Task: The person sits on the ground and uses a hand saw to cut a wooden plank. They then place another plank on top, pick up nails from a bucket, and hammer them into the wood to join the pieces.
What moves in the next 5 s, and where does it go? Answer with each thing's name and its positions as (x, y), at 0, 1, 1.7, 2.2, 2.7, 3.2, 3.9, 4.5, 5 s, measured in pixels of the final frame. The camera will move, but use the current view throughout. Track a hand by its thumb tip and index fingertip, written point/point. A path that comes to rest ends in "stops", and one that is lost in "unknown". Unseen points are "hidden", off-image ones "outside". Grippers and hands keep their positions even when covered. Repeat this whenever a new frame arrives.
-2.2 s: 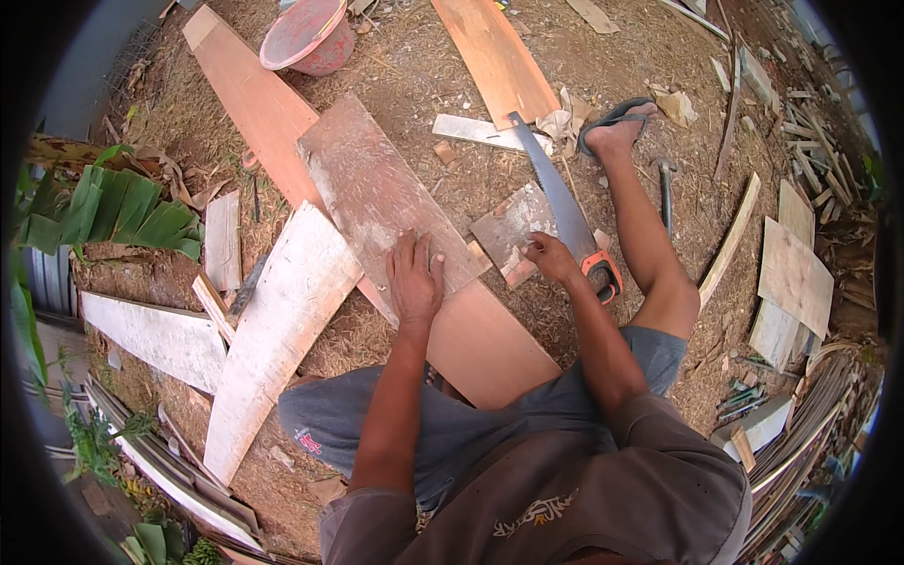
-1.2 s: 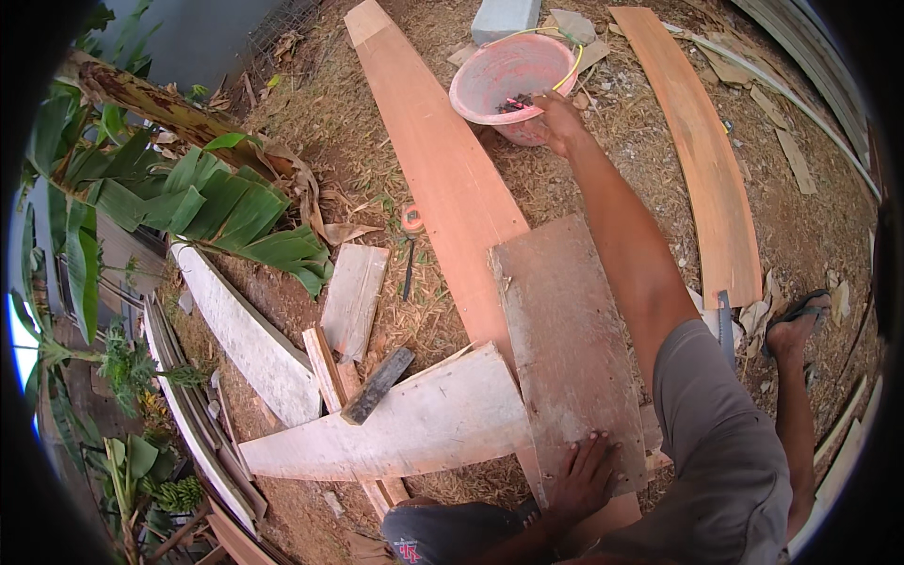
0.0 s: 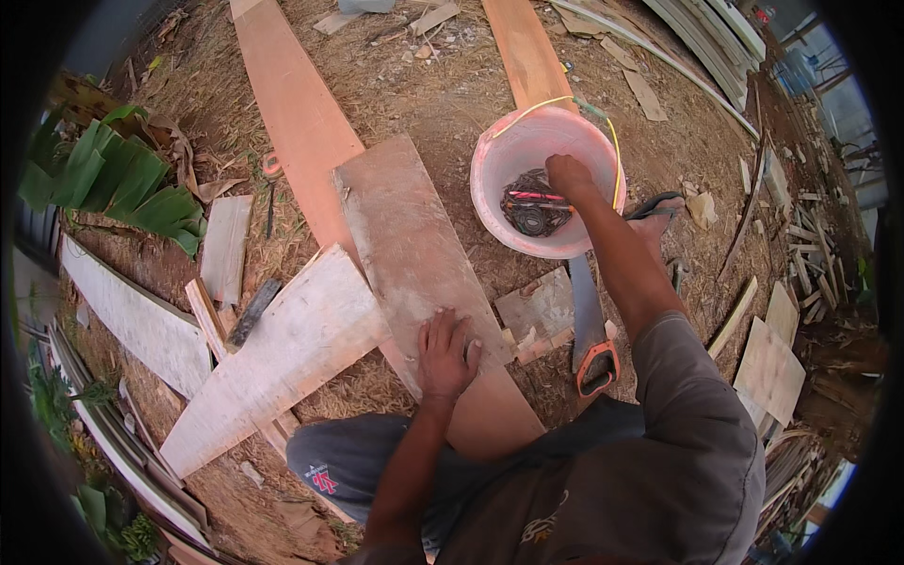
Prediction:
claw hammer: (681, 294) (681, 294) (681, 294) (681, 294) (739, 312) (595, 352) (544, 376) (630, 386) (702, 413)
small metal nail: hidden (530, 262) (439, 339) (455, 354) (476, 355) (480, 350) (483, 352) hidden hidden
left hand: (476, 343)/(466, 318) (466, 336)/(461, 315) (451, 331)/(449, 325) (475, 349)/(472, 344) (479, 356)/(479, 348) (482, 353)/(481, 345) (481, 358)/(481, 349) (454, 345)/(458, 322) (453, 343)/(457, 320)
right hand: (555, 172)/(555, 172) (537, 268)/(539, 265) (605, 340)/(612, 312) (673, 344)/(674, 345) (713, 349)/(710, 343) (602, 411)/(605, 380) (559, 431)/(568, 390) (575, 444)/(588, 405) (610, 449)/(605, 421)

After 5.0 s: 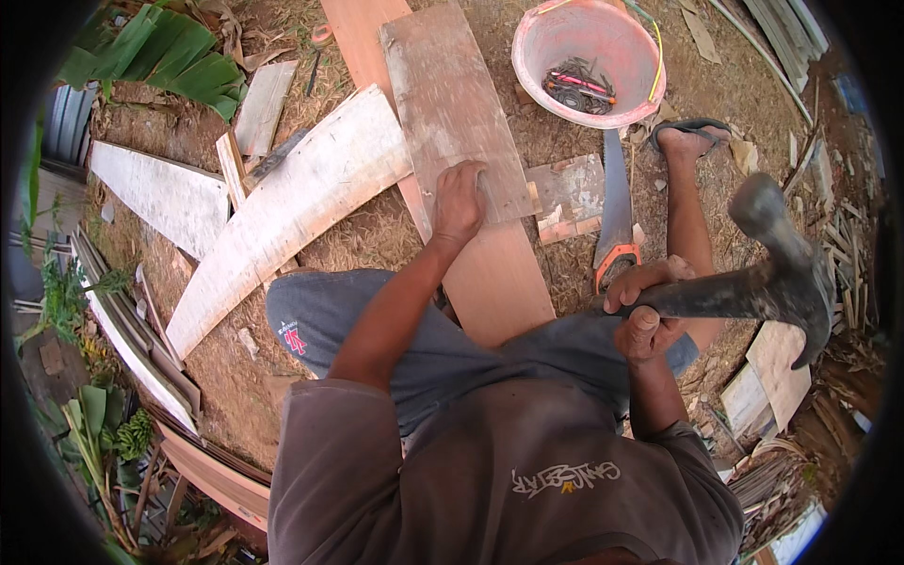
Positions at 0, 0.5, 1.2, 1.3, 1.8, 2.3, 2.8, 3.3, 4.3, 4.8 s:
claw hammer: (734, 292) (738, 267) (689, 320) (560, 236) (557, 236) (551, 234) (567, 240) (586, 252) (553, 225) (605, 236)
right hand: (630, 306)/(626, 279) (641, 299)/(650, 256) (613, 301)/(631, 268) (566, 271)/(580, 258) (568, 269)/(580, 257) (574, 270)/(586, 252) (574, 273)/(590, 245) (584, 276)/(591, 259) (572, 285)/(586, 269) (580, 288)/(595, 268)

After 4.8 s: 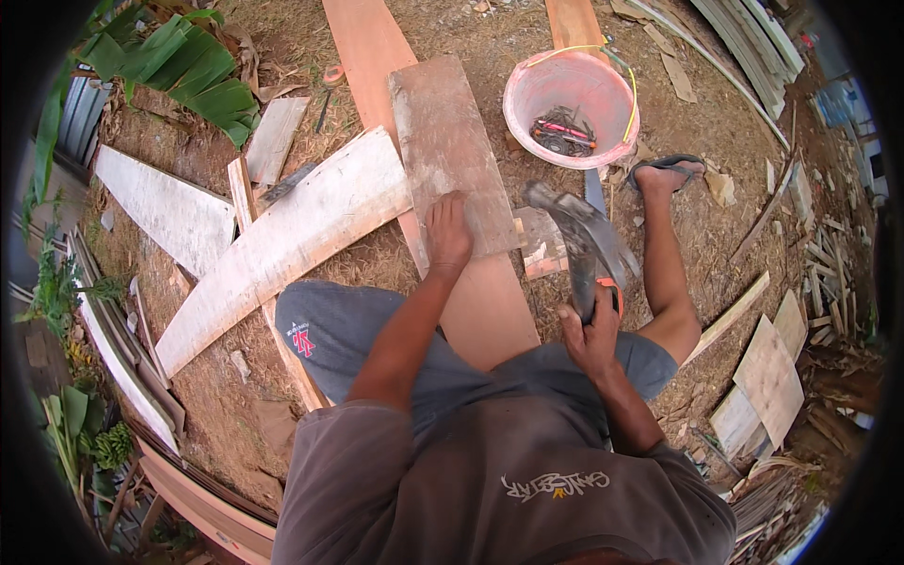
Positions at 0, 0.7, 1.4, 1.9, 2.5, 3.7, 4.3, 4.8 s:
claw hammer: (582, 261) (530, 269) (548, 273) (548, 273) (548, 273) (546, 269) (573, 223) (480, 290)
small metal nail: hidden hidden hidden hidden hidden (448, 256) (430, 290) (432, 284)
left hand: (460, 220)/(462, 196) (459, 217)/(459, 194) (461, 221)/(459, 199) (462, 229)/(462, 205) (464, 231)/(463, 207) (453, 251)/(454, 243) (425, 300)/(421, 293) (430, 292)/(421, 286)
right hand: (561, 308)/(574, 291) (551, 309)/(562, 292) (561, 249)/(568, 243) (574, 114)/(573, 114) (575, 102)/(576, 104) (545, 282)/(562, 271) (565, 261)/(574, 247) (503, 319)/(496, 285)

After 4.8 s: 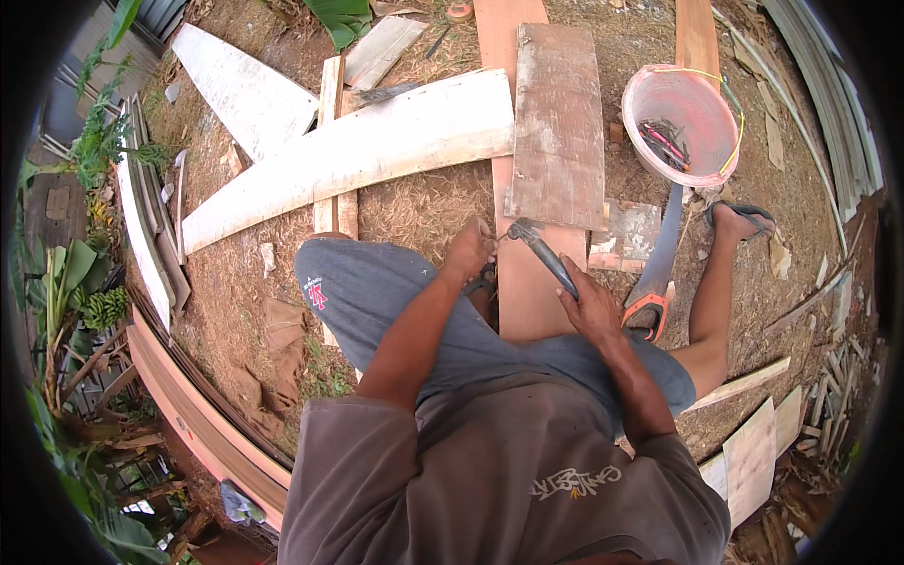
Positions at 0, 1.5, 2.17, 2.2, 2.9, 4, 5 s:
claw hammer: (548, 257) (555, 248) (617, 240) (614, 245) (560, 225) stops
small metal nail: (499, 237) (504, 233) (510, 188) (512, 187) hidden (514, 175) (514, 176)
left hand: (493, 244)/(487, 235) (492, 239)/(489, 227) (514, 204)/(513, 202) (514, 205)/(514, 203) (518, 206)/(517, 197) (519, 170)/(512, 166) (518, 172)/(516, 166)
right hand: (562, 293)/(567, 257) (563, 281)/(575, 245) (607, 281)/(623, 256) (604, 284)/(621, 258) (570, 268)/(585, 236) (568, 258)/(584, 227) (566, 260)/(580, 253)

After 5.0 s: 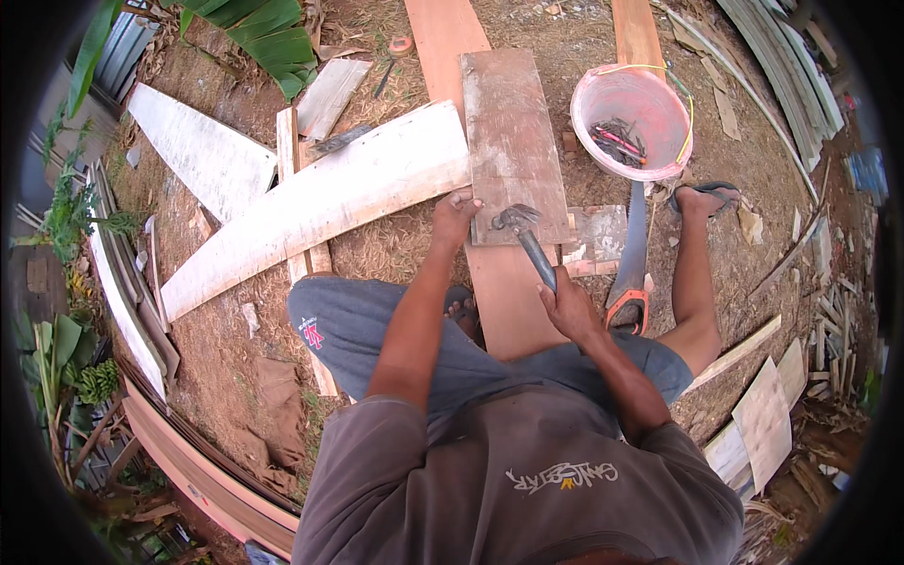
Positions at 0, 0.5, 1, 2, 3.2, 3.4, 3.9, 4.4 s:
claw hammer: (533, 249) (523, 252) (545, 247) (525, 249) (600, 278) (604, 278) (613, 274) (617, 259)
small metal nail: hidden hidden hidden hidden hidden hidden (584, 104) (496, 226)
left hand: (479, 200)/(476, 193) (479, 203)/(477, 199) (480, 201)/(479, 197) (477, 200)/(474, 197) (595, 118)/(591, 119) (597, 121)/(591, 123) (589, 100)/(586, 99) (513, 224)/(512, 222)
right hand: (539, 279)/(552, 270) (539, 287)/(554, 276) (556, 290)/(569, 263) (545, 294)/(559, 275) (590, 289)/(584, 295) (593, 288)/(588, 292) (605, 283)/(596, 289) (600, 296)/(605, 283)

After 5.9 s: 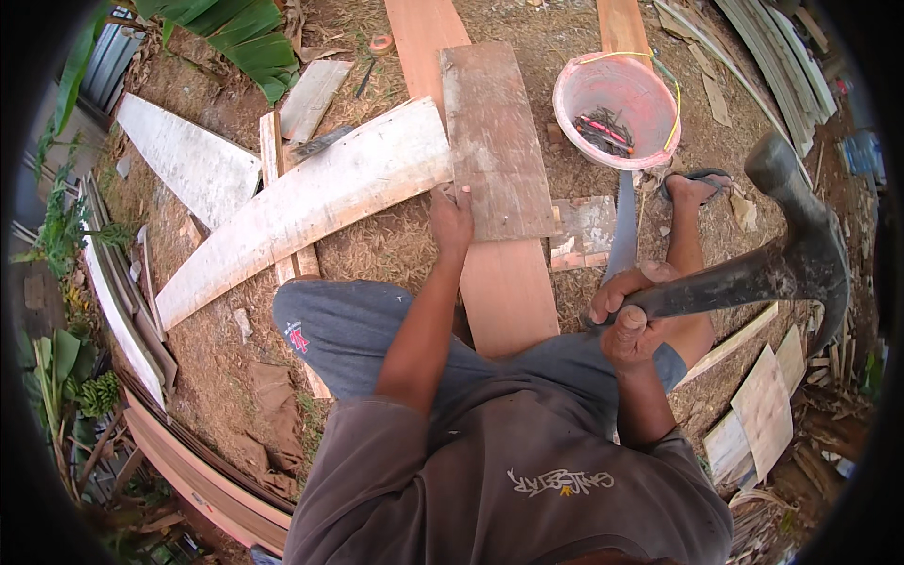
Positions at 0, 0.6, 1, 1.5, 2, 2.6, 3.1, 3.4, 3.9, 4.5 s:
claw hammer: (742, 280) (686, 309) (747, 280) (723, 238) (676, 231) (537, 254) (603, 266) (586, 283) (586, 270) (593, 273)
left hand: (467, 190)/(450, 189) (460, 188)/(451, 193) (458, 189)/(452, 195) (459, 190)/(453, 196) (459, 191)/(455, 197) (458, 189)/(455, 194) (463, 188)/(452, 188) (480, 158)/(461, 141) (461, 175)/(438, 183) (454, 191)/(422, 185)
right hand: (608, 310)/(615, 267) (586, 303)/(599, 273) (625, 314)/(631, 274) (624, 306)/(628, 269) (605, 308)/(602, 288) (557, 303)/(571, 292) (588, 301)/(589, 309) (576, 300)/(577, 313) (574, 293)/(573, 301) (581, 295)/(580, 306)

